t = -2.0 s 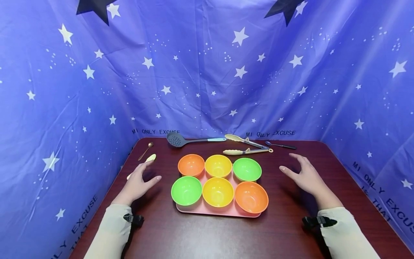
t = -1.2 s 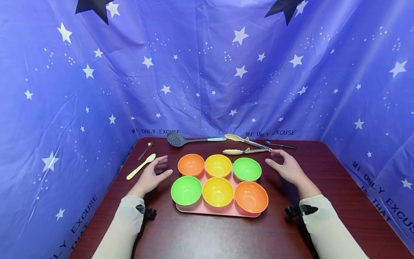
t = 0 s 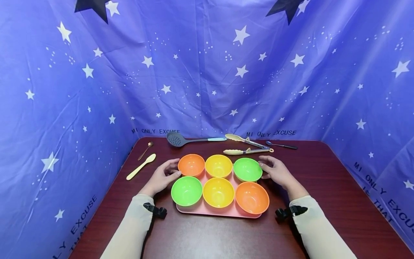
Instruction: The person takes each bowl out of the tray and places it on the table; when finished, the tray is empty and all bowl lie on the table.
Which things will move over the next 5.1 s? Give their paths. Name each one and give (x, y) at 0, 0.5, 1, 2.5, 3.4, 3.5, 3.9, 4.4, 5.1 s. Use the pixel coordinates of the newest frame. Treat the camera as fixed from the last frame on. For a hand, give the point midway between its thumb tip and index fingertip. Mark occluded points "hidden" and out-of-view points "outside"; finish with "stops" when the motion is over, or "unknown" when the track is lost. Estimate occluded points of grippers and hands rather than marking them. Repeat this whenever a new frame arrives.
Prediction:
green plastic bowl: (248, 170) (248, 170) (248, 170) (259, 165) (271, 168) (271, 169) (270, 169) (270, 169) (259, 171)
right hand: (263, 161) (261, 162) (260, 163) (272, 159) (283, 163) (283, 163) (283, 164) (282, 164) (284, 152)

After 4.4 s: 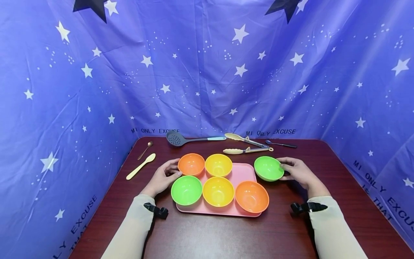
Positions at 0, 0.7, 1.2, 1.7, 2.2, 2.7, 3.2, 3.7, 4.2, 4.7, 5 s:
green plastic bowl: (269, 168) (257, 171) stops
yellow plastic bowl: (218, 166) (218, 166) (218, 166) (218, 166) (218, 166) (218, 166) (218, 166) (218, 165) (220, 165) (222, 160) (226, 158)
right hand: (281, 163) (284, 151) (265, 146) (248, 147) (238, 150) (233, 154) (230, 158) (229, 160) (230, 159) (234, 154) (237, 152)

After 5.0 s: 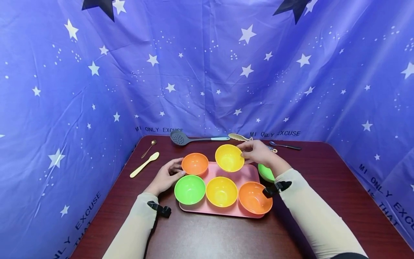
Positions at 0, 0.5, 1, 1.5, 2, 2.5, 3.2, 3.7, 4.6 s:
yellow plastic bowl: (230, 158) (240, 158) (255, 157) (273, 159) (290, 162) (302, 163) (311, 168) (309, 172) (307, 174)
right hand: (241, 153) (253, 153) (269, 154) (289, 156) (305, 161) (317, 164) (325, 170) (323, 173) (321, 175)

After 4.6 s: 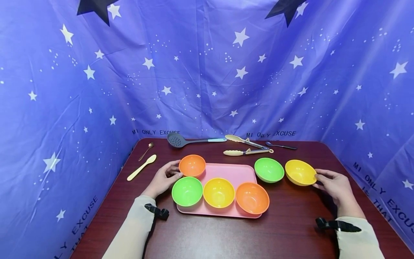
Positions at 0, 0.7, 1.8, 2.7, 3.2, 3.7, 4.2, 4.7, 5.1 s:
left hand: (184, 168) (184, 168) (184, 168) (183, 168) (179, 170) (176, 177) (177, 185) (180, 190) (181, 191)
right hand: (316, 173) (319, 174) (324, 166) (297, 153) (276, 150) (259, 147) (244, 144) (231, 145) (222, 149)

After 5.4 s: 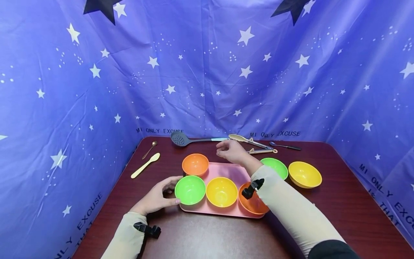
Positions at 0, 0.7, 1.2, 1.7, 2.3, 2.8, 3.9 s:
orange plastic bowl: (195, 165) (195, 165) (195, 165) (195, 165) (197, 163) (203, 156) (238, 157)
right hand: (219, 151) (209, 155) (207, 158) (207, 159) (208, 157) (215, 150) (252, 151)

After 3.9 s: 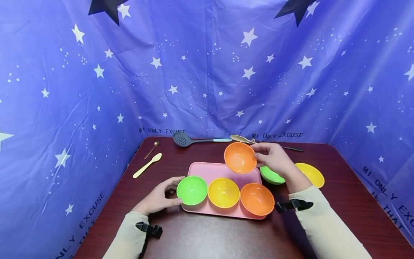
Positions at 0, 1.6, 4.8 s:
orange plastic bowl: (241, 158) (309, 165) (344, 183)
right hand: (254, 152) (324, 166) (365, 185)

